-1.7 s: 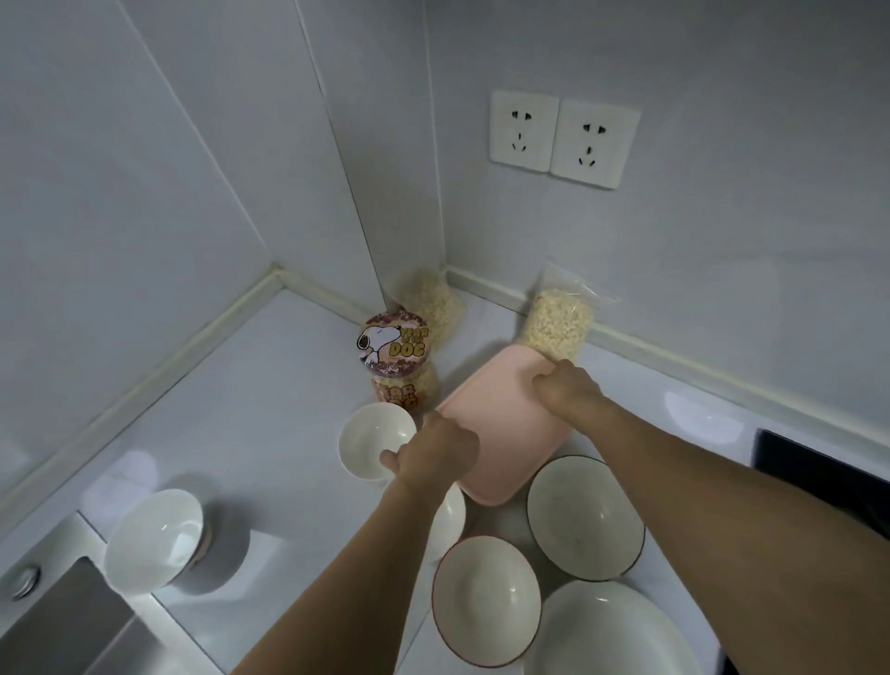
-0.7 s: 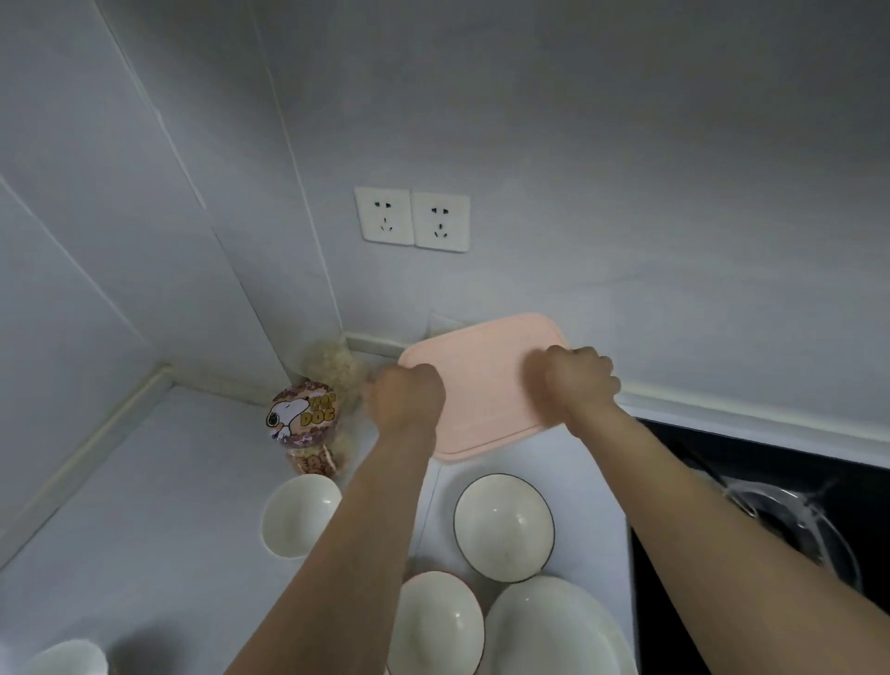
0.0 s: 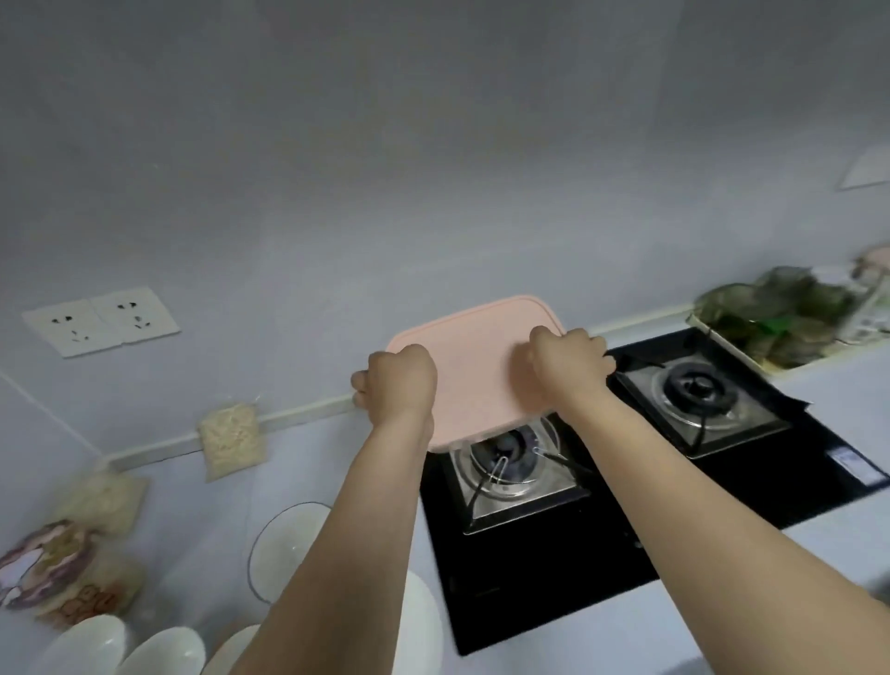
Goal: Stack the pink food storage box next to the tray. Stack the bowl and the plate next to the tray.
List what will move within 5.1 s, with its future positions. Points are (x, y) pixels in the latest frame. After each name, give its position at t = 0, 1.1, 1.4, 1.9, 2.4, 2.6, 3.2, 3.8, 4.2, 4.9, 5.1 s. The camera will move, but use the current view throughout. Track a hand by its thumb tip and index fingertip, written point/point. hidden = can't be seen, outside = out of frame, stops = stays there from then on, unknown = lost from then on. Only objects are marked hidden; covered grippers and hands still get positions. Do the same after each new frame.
pink-lidded food storage box: (477, 372) outside outside outside outside outside outside outside outside outside outside
left hand: (398, 366)/(393, 362) outside outside outside outside outside outside outside outside outside outside
right hand: (543, 330)/(563, 337) outside outside outside outside outside outside outside outside outside outside

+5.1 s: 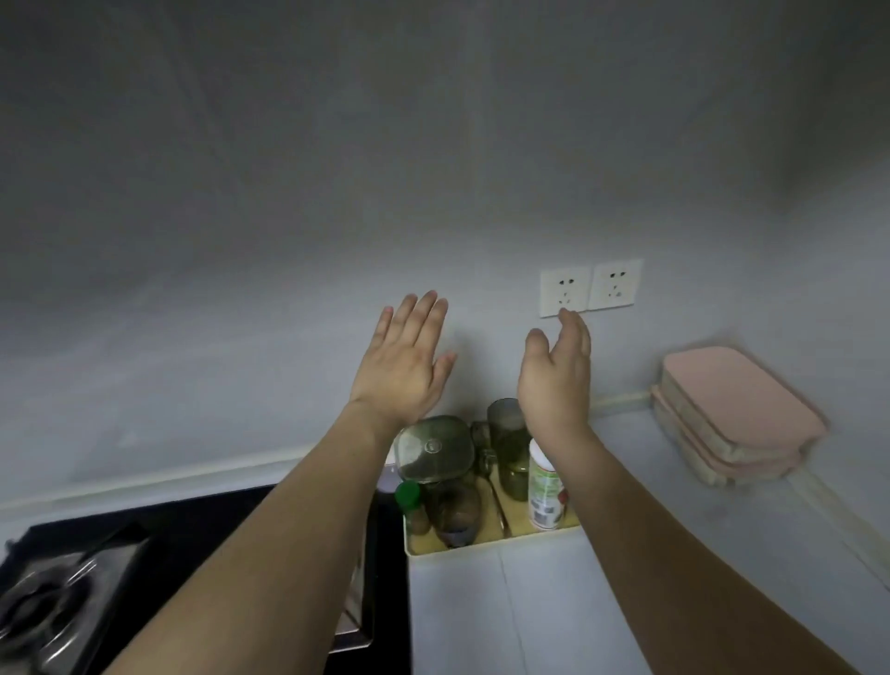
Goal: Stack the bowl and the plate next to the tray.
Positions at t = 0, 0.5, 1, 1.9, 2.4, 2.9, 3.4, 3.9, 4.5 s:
left hand: (449, 349)/(438, 303) outside outside outside outside outside outside outside outside
right hand: (540, 328)/(565, 304) (60, 478)/(117, 418) outside outside outside outside outside outside outside

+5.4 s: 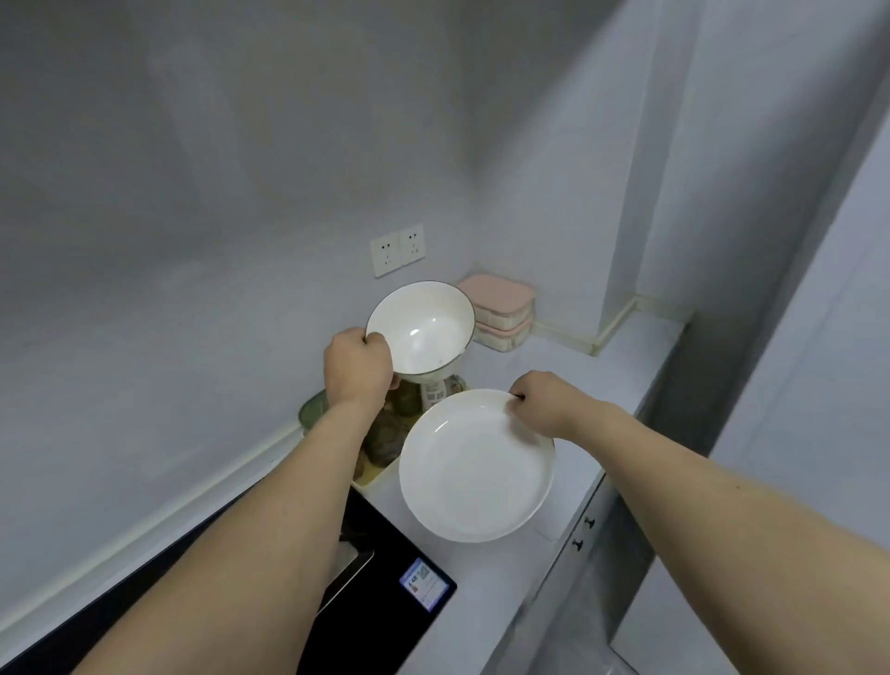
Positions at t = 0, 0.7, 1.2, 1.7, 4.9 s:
large white bowl with dark rim: (421, 330) (465, 258) (472, 260) (463, 281) hidden
white plate: (477, 465) (527, 344) (529, 330) (514, 354) (460, 355)
left hand: (370, 342)/(387, 356) (436, 267)/(450, 268) (455, 259)/(460, 259) (450, 273)/(453, 274) unknown
right hand: (523, 401)/(523, 417) (581, 324)/(576, 328) (569, 326)/(566, 328) (546, 351)/(543, 355) (514, 354)/(511, 359)

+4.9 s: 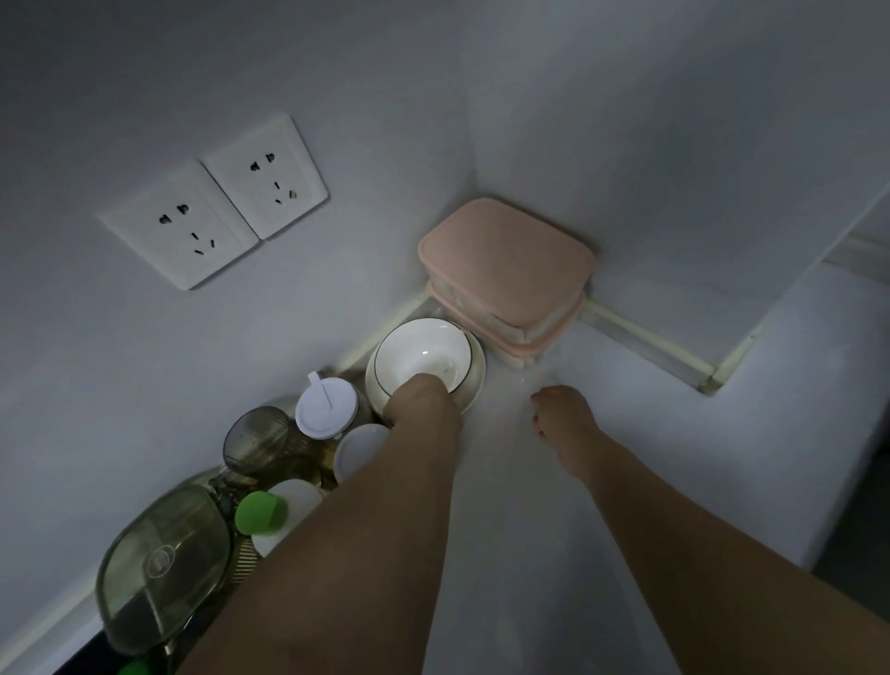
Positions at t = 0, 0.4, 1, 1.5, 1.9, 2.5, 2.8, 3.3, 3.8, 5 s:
right hand: (537, 398)/(532, 395) (547, 405)/(542, 400) (515, 570)/(509, 560) outside unknown

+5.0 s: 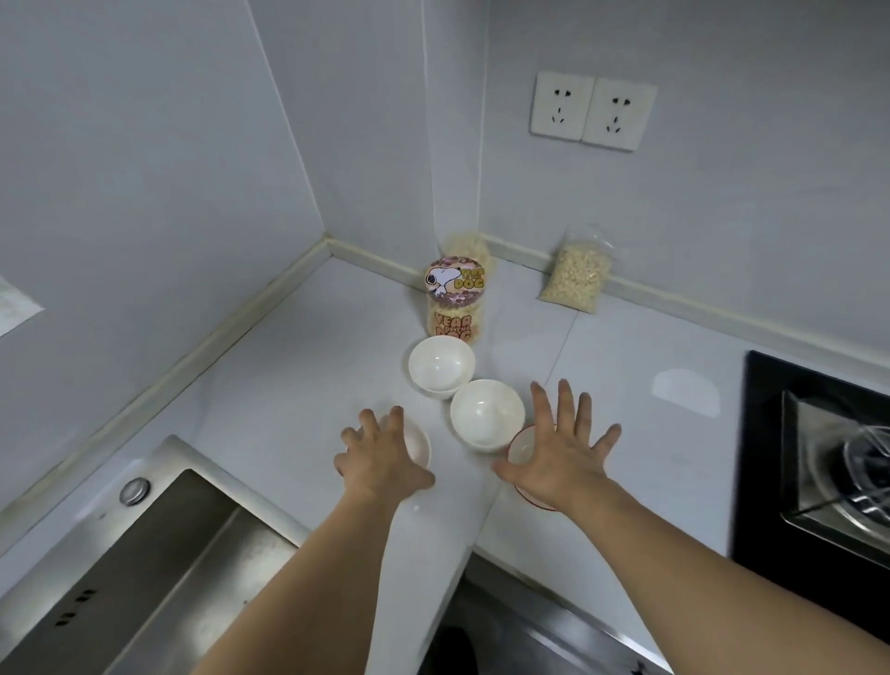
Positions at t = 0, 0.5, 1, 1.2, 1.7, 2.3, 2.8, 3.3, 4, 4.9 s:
white bowl with red rim: (540, 466) (545, 460) (568, 467) (646, 484) outside hidden hidden hidden hidden outside
small white bowl with red-orange pattern: (403, 447) (422, 449) (432, 457) (491, 461) (791, 514) outside hidden hidden hidden outside
left hand: (430, 479)/(396, 413) (451, 482)/(419, 411) (458, 492)/(432, 412) (514, 503)/(500, 413) (832, 595)/(868, 476) outside unknown
right hand: (493, 458)/(538, 381) (510, 496)/(564, 411) (537, 504)/(580, 421) (607, 517)/(669, 434) outside unknown

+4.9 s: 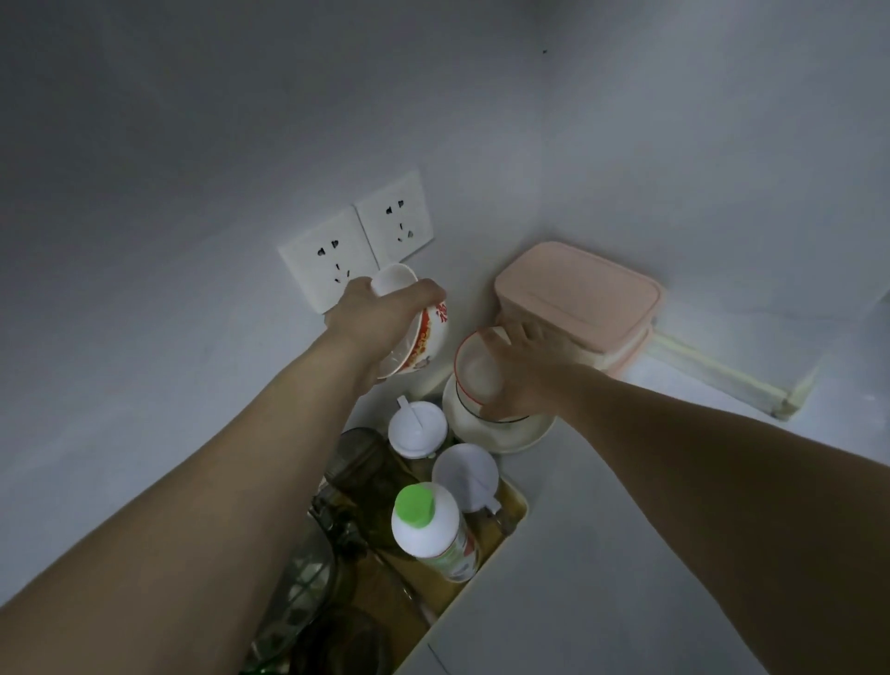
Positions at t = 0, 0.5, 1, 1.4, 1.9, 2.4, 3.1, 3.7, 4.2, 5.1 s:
white bowl with red rim: (489, 370) (490, 381) (487, 382) (505, 393) (505, 393) (505, 393) (505, 393) (505, 393) hidden hidden
small white bowl with red-orange pattern: (409, 322) (434, 326) (415, 344) (425, 338) (509, 348) (517, 380) (508, 386) (508, 386) hidden hidden
left hand: (440, 282)/(391, 284) (465, 296)/(423, 283) (449, 319)/(407, 300) (463, 317)/(413, 297) (551, 354)/(497, 310) (558, 388)/(503, 344) (498, 338)/(467, 262) unknown
right hand: (477, 412)/(481, 323) (473, 419)/(487, 336) (465, 421)/(489, 341) (486, 424)/(511, 346) (542, 451)/(570, 371) (555, 454)/(590, 380) (536, 416)/(567, 301) outside unknown

